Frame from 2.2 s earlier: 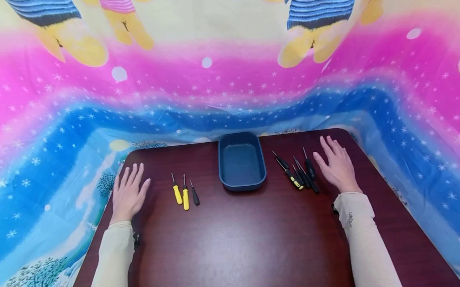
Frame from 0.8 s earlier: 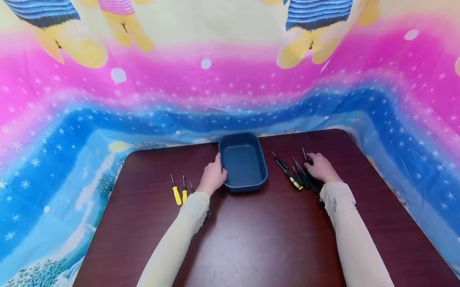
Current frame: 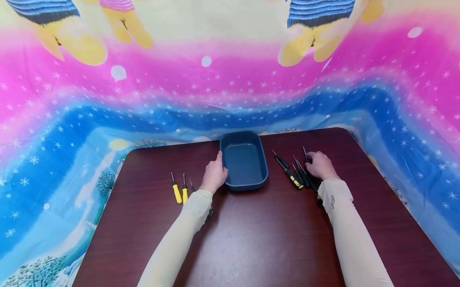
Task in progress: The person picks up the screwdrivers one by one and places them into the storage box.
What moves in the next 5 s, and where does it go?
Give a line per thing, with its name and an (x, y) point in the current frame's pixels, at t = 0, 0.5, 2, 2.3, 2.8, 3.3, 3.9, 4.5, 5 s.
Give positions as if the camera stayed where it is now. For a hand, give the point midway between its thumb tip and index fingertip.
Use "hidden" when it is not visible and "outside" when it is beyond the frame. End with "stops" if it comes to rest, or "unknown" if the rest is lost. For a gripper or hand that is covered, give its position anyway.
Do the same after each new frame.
black-handled screwdriver: (308, 159) (310, 157) (264, 143) (252, 145) (238, 149) (232, 152) (231, 161) (230, 164) (230, 166)
right hand: (310, 158) (312, 156) (266, 136) (252, 136) (238, 142) (232, 146) (230, 152) stops

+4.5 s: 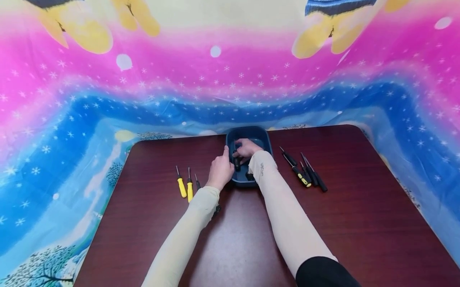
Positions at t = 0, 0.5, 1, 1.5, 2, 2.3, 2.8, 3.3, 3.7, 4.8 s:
right hand: (236, 147) (235, 149) (235, 150) (234, 150) (235, 150) (235, 151) (235, 147) (242, 138) (269, 139) (319, 171)

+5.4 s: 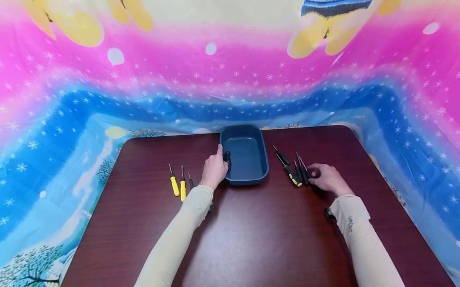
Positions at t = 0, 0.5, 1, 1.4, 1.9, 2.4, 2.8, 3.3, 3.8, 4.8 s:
long slim black screwdriver: (309, 176) (310, 176) (311, 173) (306, 166) (297, 159) (279, 153) (263, 146) (248, 144) (238, 144) (234, 146)
right hand: (312, 174) (312, 174) (313, 173) (308, 166) (300, 158) (282, 150) (266, 144) (250, 141) (240, 141) (235, 144)

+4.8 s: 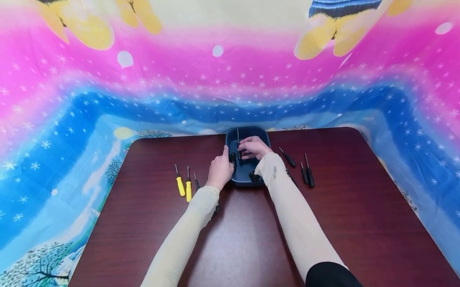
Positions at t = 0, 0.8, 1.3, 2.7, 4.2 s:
long slim black screwdriver: (239, 147) (240, 156) stops
right hand: (241, 146) (241, 153) (240, 154) (240, 155) (247, 138)

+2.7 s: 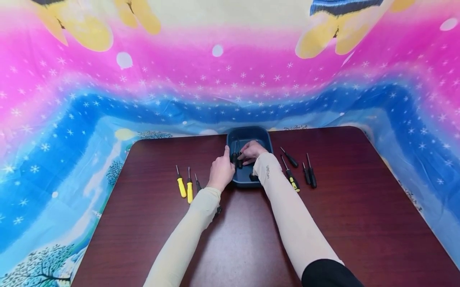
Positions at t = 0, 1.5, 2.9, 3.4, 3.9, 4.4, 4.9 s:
black-handled screwdriver: (311, 174) (311, 174) (311, 174) (312, 173) (311, 174) (312, 173) (310, 164)
right hand: (241, 156) (248, 138) (316, 166) (313, 170) (313, 171) (313, 170) (312, 162)

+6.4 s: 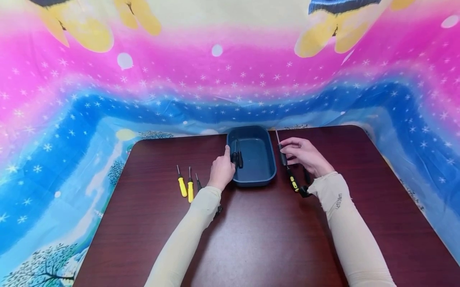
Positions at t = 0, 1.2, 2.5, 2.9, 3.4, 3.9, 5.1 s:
black-handled screwdriver: (282, 151) (250, 145) (245, 155) stops
right hand: (284, 148) (252, 140) (246, 149) stops

